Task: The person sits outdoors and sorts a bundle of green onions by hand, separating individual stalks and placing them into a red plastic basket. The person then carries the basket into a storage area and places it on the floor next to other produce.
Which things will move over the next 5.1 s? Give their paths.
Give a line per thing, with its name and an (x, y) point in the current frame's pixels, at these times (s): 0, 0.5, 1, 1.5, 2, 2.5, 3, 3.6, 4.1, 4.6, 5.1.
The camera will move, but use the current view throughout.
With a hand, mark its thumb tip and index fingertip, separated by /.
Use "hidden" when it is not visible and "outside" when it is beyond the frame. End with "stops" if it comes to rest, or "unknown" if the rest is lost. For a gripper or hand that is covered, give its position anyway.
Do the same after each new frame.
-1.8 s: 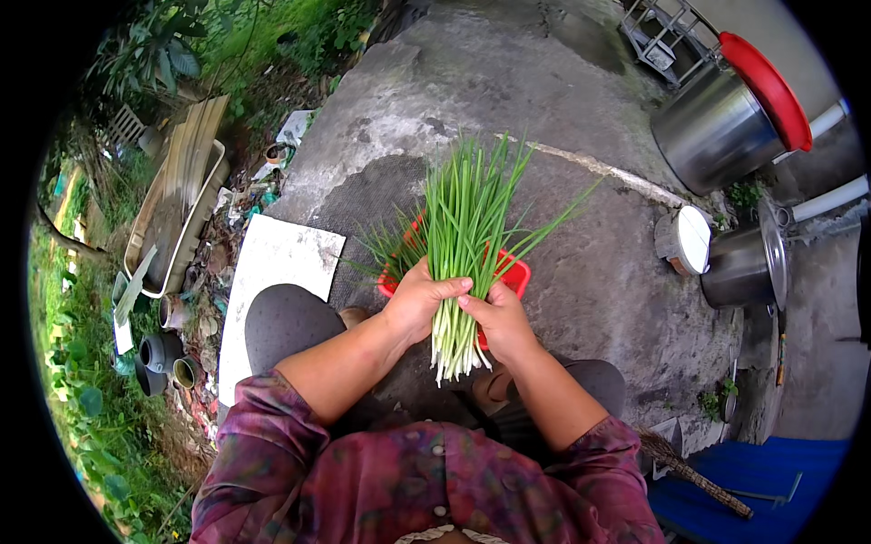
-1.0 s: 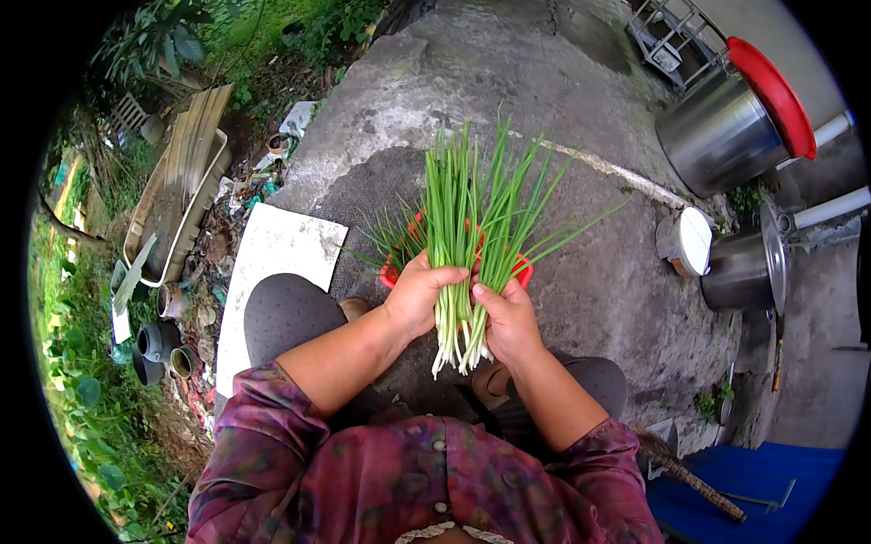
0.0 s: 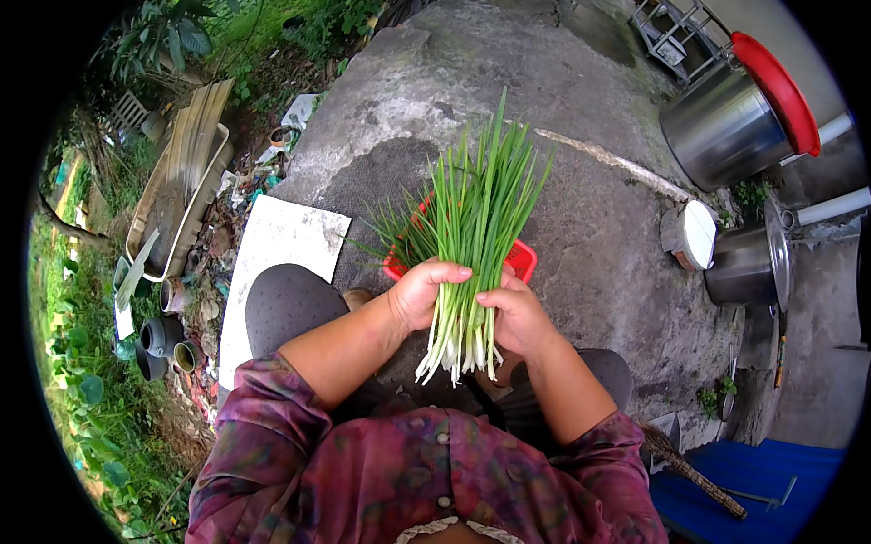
large bunch of green onions: (472, 249) (463, 240) (465, 238) (471, 241) (463, 243) (407, 198) (440, 179) (453, 191) (477, 208) (504, 212) (489, 231)
left hand: (464, 269)/(496, 266) (459, 268)/(495, 251) (477, 274)/(489, 241) (487, 279)/(497, 259) (478, 277)/(488, 252) (426, 213)/(426, 195) (457, 231)/(454, 195) (460, 262)/(469, 218) (496, 281)/(500, 251) (444, 215)/(435, 176) (389, 187)/(396, 164)
right hand: (480, 295)/(463, 268) (476, 282)/(446, 288) (506, 260)/(505, 255) (494, 264)/(499, 267) (495, 265)/(497, 265) (603, 257)/(600, 253) (683, 213)/(687, 210) (554, 217)/(549, 216) (453, 307)/(489, 232) (501, 299)/(496, 251) (506, 315)/(489, 269)

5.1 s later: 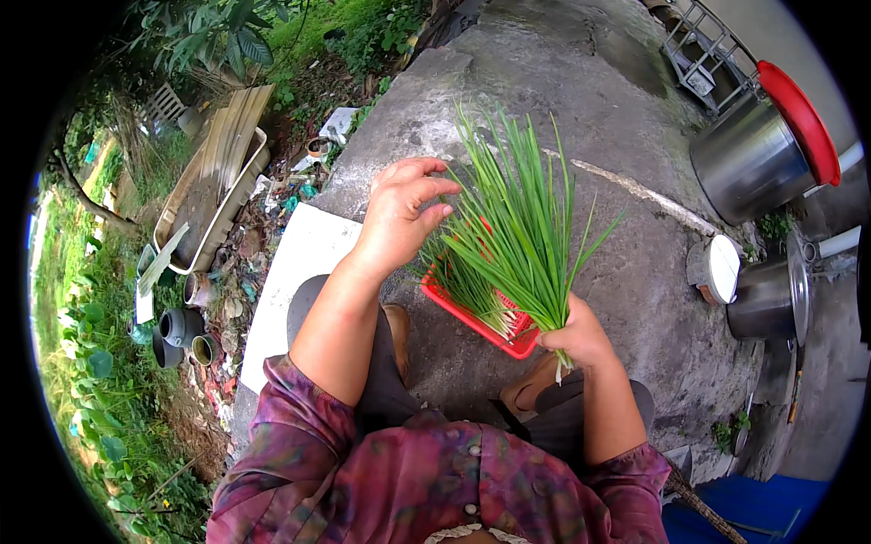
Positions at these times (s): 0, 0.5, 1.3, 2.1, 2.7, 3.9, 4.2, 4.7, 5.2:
large bunch of green onions: (532, 258) (530, 262) (550, 270) (555, 270) (551, 275) (583, 254) (575, 256) (573, 274) (562, 260)
left hand: (445, 210)/(454, 189) (456, 241)/(465, 226) (401, 166)/(410, 156) (450, 237)/(453, 226) (474, 228)/(470, 245) (207, 176)/(195, 178) (254, 152)/(264, 141) (511, 255)/(511, 237) (410, 118)/(418, 121)
right hand: (543, 338)/(530, 294) (547, 339)/(536, 294) (575, 353)/(559, 315) (585, 355)/(565, 312) (582, 349)/(566, 313) (590, 335)/(582, 303) (592, 349)/(577, 316) (585, 359)/(573, 329) (577, 346)/(569, 322)

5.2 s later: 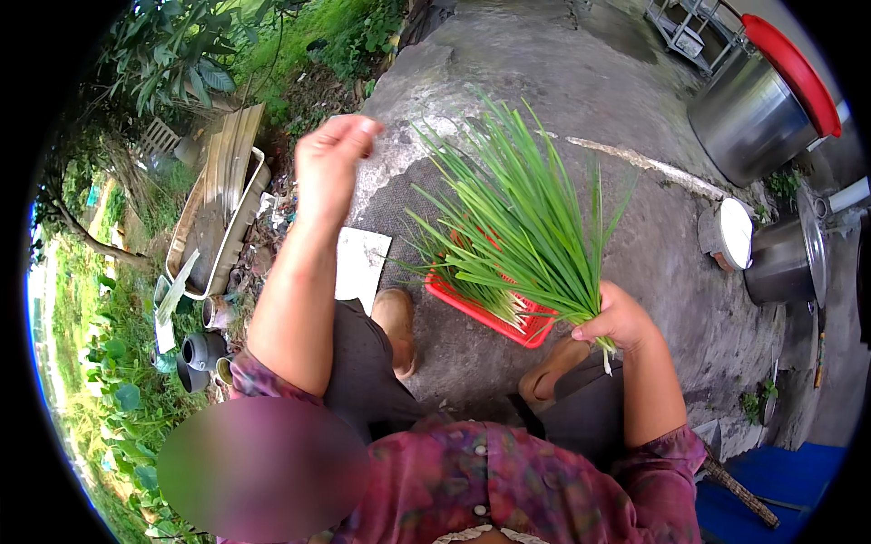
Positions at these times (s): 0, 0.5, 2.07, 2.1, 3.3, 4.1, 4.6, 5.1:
large bunch of green onions: (550, 245) (523, 264) (576, 212) (576, 211) (577, 222) (548, 227) (537, 231) (536, 228)
left hand: (367, 124)/(376, 126) (401, 186)/(409, 170) (448, 280)/(454, 283) (476, 317)/(481, 314) (490, 228)/(491, 233) (487, 209)/(480, 203) (493, 226)/(488, 224) (483, 220)/(481, 221)
right hand: (576, 335)/(566, 310) (571, 345)/(552, 309) (573, 287)/(564, 267) (571, 284)/(563, 267) (573, 291)/(561, 269) (546, 308)/(544, 273) (544, 313)/(537, 273) (547, 318)/(543, 284)

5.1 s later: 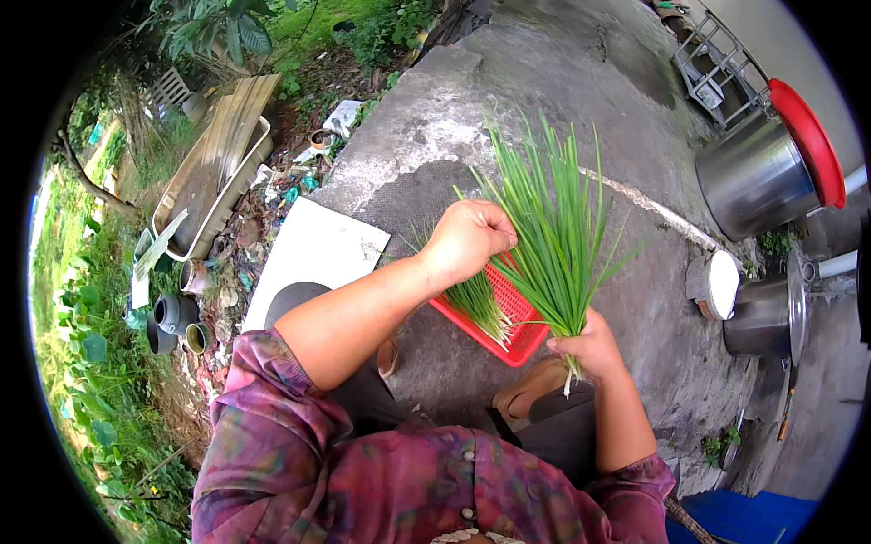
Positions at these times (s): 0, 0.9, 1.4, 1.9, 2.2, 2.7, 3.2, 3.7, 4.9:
large bunch of green onions: (555, 256) (532, 269) (525, 278) (539, 273) (536, 276) (539, 274) (595, 259) (560, 267) (546, 268)
left hand: (511, 239)/(508, 240) (415, 147)/(427, 128) (434, 189)/(437, 181) (417, 131)/(418, 138) (421, 138)/(432, 130) (418, 132)/(420, 138) (364, 146)/(368, 146) (553, 313)/(569, 293) (537, 299)/(549, 276)
right hand: (550, 343)/(552, 310) (551, 346)/(556, 325) (551, 350)/(550, 315) (553, 359)/(546, 321) (552, 362)/(543, 325) (554, 355)/(548, 318) (580, 328)/(581, 302) (552, 355)/(540, 345) (566, 321)/(528, 321)

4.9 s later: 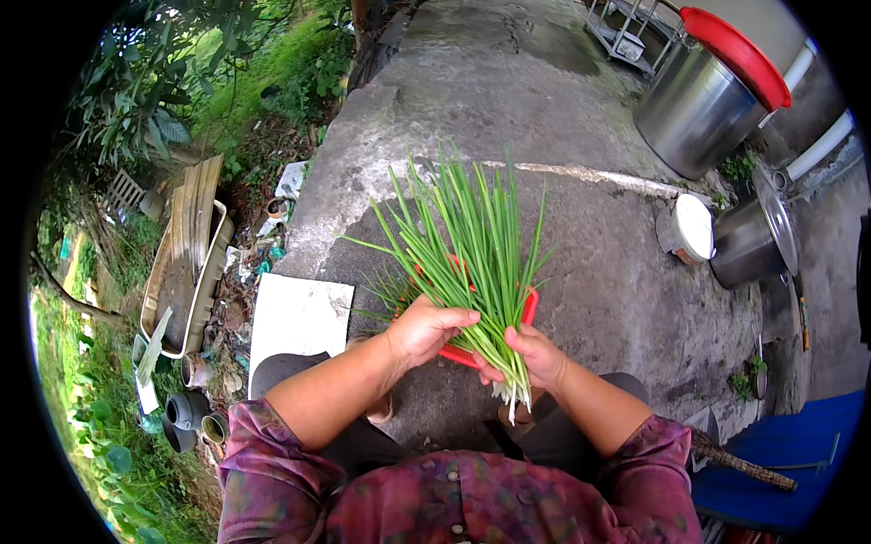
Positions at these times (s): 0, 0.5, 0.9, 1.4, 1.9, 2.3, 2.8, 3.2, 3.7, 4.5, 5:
large bunch of green onions: (479, 283) (470, 285) (479, 276) (491, 273) (513, 273) (469, 293) (452, 306) (502, 273) (458, 253) (453, 265) (459, 278)
left hand: (476, 315)/(486, 289) (484, 318)/(493, 293) (449, 317)/(465, 291) (386, 253)/(393, 220) (387, 265)/(392, 270) (330, 192)/(338, 185) (382, 251)/(384, 246) (217, 228)/(178, 234) (317, 236)/(312, 212) (373, 267)/(364, 235) (378, 276)/(365, 245)
right hand: (513, 326)/(480, 337) (508, 335)/(483, 340) (514, 339)/(492, 335) (551, 333)/(514, 314) (555, 336)/(516, 306) (525, 358)/(507, 341) (506, 363)/(494, 345) (524, 313)/(521, 292) (481, 293)/(485, 277) (479, 314)/(492, 291) (459, 338)/(461, 310)

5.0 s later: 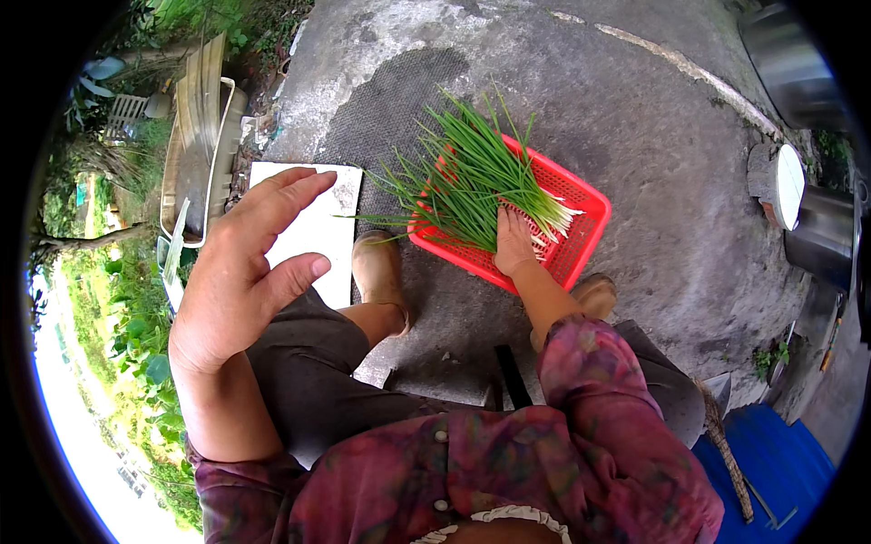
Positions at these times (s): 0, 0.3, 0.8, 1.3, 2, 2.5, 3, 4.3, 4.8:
smaller bunch of green onions: (467, 214) (466, 215) (457, 218) (447, 220) (437, 229) (435, 230) (455, 231) (707, 420) (614, 428)
single green onion stalk: hidden hidden hidden hidden hidden hidden hidden (536, 258) (522, 293)
right hand: (498, 242)/(506, 206) (496, 238)/(496, 220) (485, 250)/(491, 230) (463, 259)/(469, 228) (456, 276)/(465, 238) (452, 271)/(461, 246) (461, 266)/(450, 243) (626, 315)/(616, 273) (580, 329)/(565, 261)

